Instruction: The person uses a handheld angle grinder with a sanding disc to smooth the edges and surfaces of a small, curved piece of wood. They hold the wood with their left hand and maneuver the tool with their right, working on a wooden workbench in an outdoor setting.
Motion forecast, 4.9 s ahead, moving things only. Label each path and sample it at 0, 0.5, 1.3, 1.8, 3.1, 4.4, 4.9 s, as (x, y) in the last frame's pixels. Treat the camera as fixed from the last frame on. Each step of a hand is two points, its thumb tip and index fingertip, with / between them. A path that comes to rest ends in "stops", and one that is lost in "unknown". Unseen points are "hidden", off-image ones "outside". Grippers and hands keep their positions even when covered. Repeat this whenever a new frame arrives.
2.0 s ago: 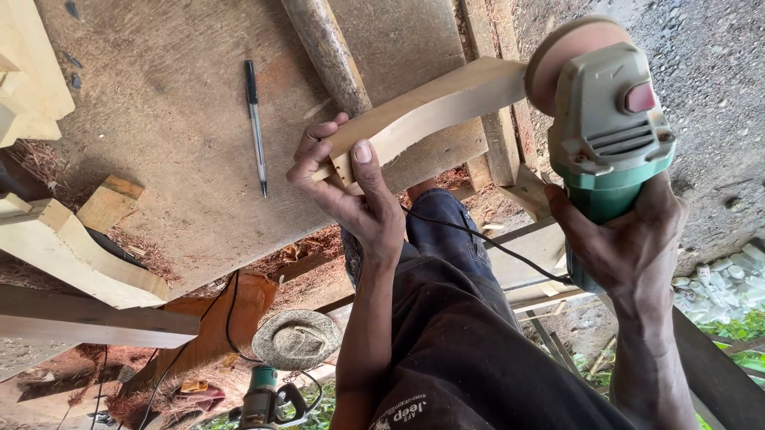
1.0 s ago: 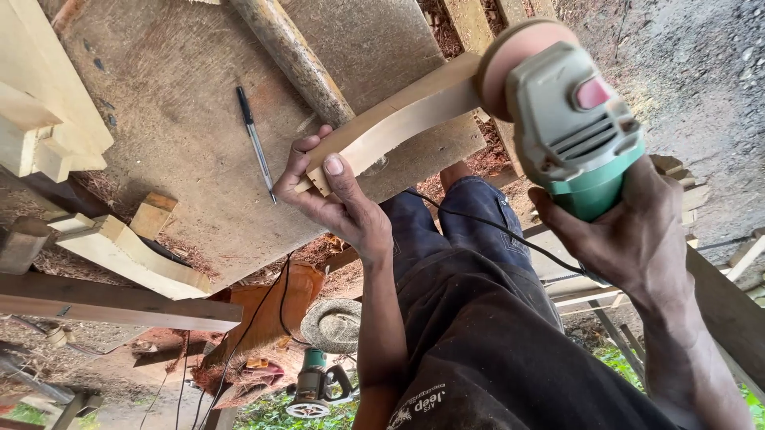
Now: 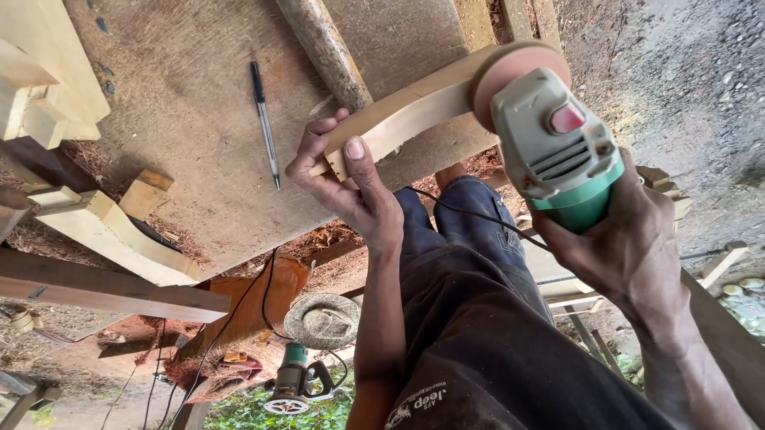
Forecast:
green and grey angle grinder: (559, 161) (565, 164) (608, 137) (529, 157) (653, 123) (668, 288) (699, 372)
curved pale wood piece: (418, 105) (424, 103) (419, 98) (389, 109) (432, 104) (377, 329) (363, 345)
left hand: (348, 143)/(328, 137) (352, 142)/(332, 135) (346, 142)/(324, 136) (341, 142)/(312, 139) (356, 149)/(326, 139) (406, 320)/(349, 269) unknown
right hand: (537, 204)/(587, 161) (538, 208)/(584, 157) (558, 182)/(605, 157) (501, 201)/(557, 127) (591, 167)/(636, 136) (624, 307)/(643, 284) (668, 374)/(672, 356)

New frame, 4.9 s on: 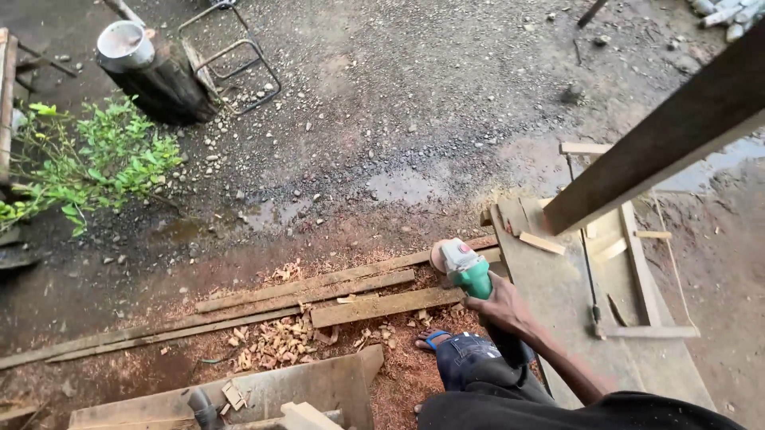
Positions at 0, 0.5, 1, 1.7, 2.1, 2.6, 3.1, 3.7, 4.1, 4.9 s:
green and grey angle grinder: (473, 281) (500, 298) (503, 299) (504, 307) (493, 309) (464, 303) (389, 314) (341, 367) (328, 388) (319, 414)
curved pale wood piece: outside outside outside outside outside outside (299, 415) (309, 396) (314, 419) (305, 392)
right hand: (456, 305)/(471, 289) (476, 320)/(493, 309) (487, 318)/(498, 301) (491, 319)/(502, 309) (480, 322)/(489, 309) (452, 318)/(453, 301) (393, 340)/(397, 323) (352, 391)/(349, 366) (341, 411)/(337, 386) outside/(319, 405)

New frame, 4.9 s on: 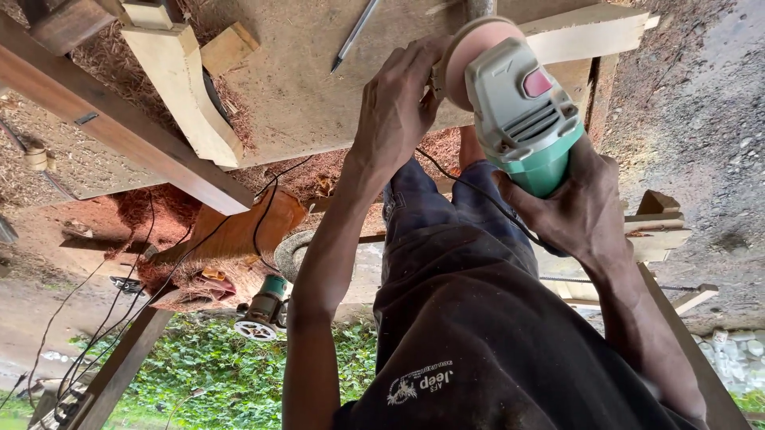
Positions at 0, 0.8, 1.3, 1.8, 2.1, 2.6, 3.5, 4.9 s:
green and grey angle grinder: (528, 129) (579, 117) (598, 109) (550, 123) (527, 124) (564, 116) (593, 115) (588, 111)
curved pale wood piece: (550, 39) (490, 59) (510, 51) (559, 30) (549, 34) (472, 65) (497, 52) (499, 51)
left hand: (438, 92)/(449, 40) (435, 99)/(448, 41) (435, 98)/(448, 40) (434, 98)/(447, 42) (436, 89)/(441, 44) (433, 102)/(447, 43) stops
right hand: (500, 178)/(541, 120) (539, 156)/(587, 141) (555, 144)/(603, 115) (512, 172)/(554, 138) (497, 175)/(540, 151) (523, 164)/(563, 138) (547, 158)/(591, 128) (551, 149)/(598, 115)

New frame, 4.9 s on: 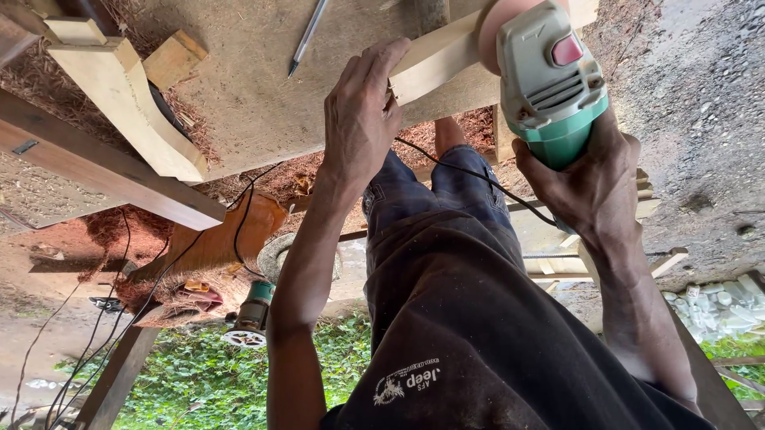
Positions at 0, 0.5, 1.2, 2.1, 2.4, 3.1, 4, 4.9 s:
green and grey angle grinder: (552, 103) (625, 92) (649, 75) (739, 317) (725, 364) (679, 397) (604, 395) (542, 391)
curved pale wood piece: (460, 45) (489, 31) (485, 29) (459, 227) (457, 227) outside (267, 203) (104, 166)
left hand: (397, 105)/(404, 42) (400, 102)/(405, 42) (400, 102)/(403, 38) (170, 340)/(94, 200) (156, 338)/(104, 240) unknown
right hand: (520, 144)/(563, 106) (565, 129)/(628, 82) (595, 111)/(662, 60) (697, 304)/(711, 294) (696, 348)/(705, 337) (652, 387)/(669, 368) (576, 382)/(584, 372) (509, 379)/(528, 360)

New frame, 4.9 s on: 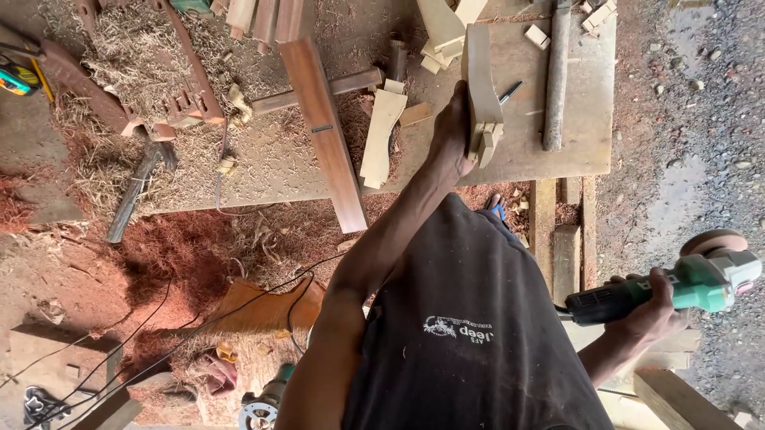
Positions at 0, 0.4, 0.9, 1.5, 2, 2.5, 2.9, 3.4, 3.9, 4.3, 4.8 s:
green and grey angle grinder: (679, 284) (674, 282) (655, 290) (674, 287) (678, 283) (700, 275) (687, 213) (657, 169) (624, 166) (614, 167) (624, 163)
curved pale wood piece: (482, 90) (493, 72) (492, 22) outside outside (583, 61) (595, 102) (602, 105) (585, 104) (577, 105) (584, 103)
left hand: (461, 82)/(482, 100) (468, 69)/(489, 71) (494, 70)/(468, 56) (487, 12)/(466, 16) (512, 11)/outside (600, 48)/(577, 24) (579, 94)/(551, 71) (570, 112)/(555, 105) stops
right hand: (653, 273)/(660, 273) (657, 269)/(674, 288) (657, 268)/(679, 272) (655, 269)/(666, 272) (659, 264)/(671, 272) (668, 267)/(685, 271) (655, 217)/(671, 220) (626, 182)/(646, 180) (600, 184)/(622, 178) (592, 184)/(616, 180) (602, 177)/(626, 171)

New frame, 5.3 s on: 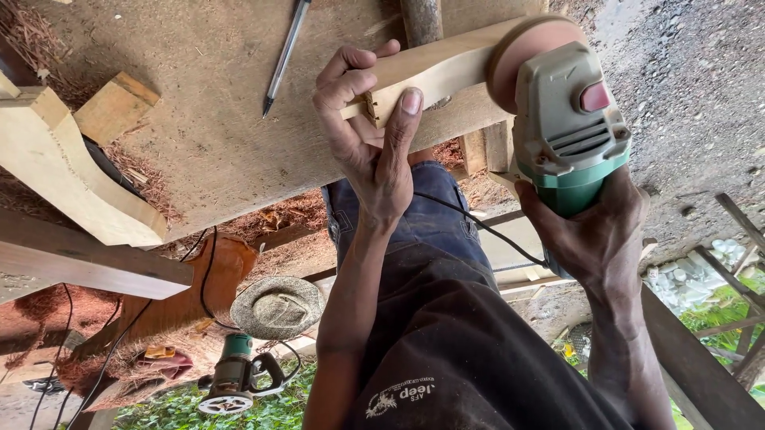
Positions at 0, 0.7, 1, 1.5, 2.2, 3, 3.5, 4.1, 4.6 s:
green and grey angle grinder: (569, 143) (567, 139) (543, 142) (564, 134) (612, 133) (619, 132) (641, 145) (628, 148) (641, 173)
curved pale wood piece: (457, 64) (449, 65) (432, 68) (444, 64) (463, 53) (490, 52) (460, 76) hidden hidden
curved pale wood piece: (60, 170) (60, 170) (60, 170) (60, 170) (60, 170) (60, 170) (60, 170) (60, 170) (83, 165)
left hand: (408, 99)/(373, 82) (403, 102)/(368, 85) (402, 101)/(370, 84) (402, 99)/(368, 81) (405, 95)/(369, 75) (427, 91)/(390, 76) (380, 114)/(343, 95) (118, 78)/outside (162, 213)/(73, 207)
right hand: (522, 181)/(575, 139) (515, 184)/(553, 160) (496, 190)/(536, 161) (515, 176)/(568, 146) (552, 172)/(603, 157) (570, 171)/(624, 148) (600, 153)/(616, 158) (596, 158)/(591, 176) (601, 186)/(614, 175)

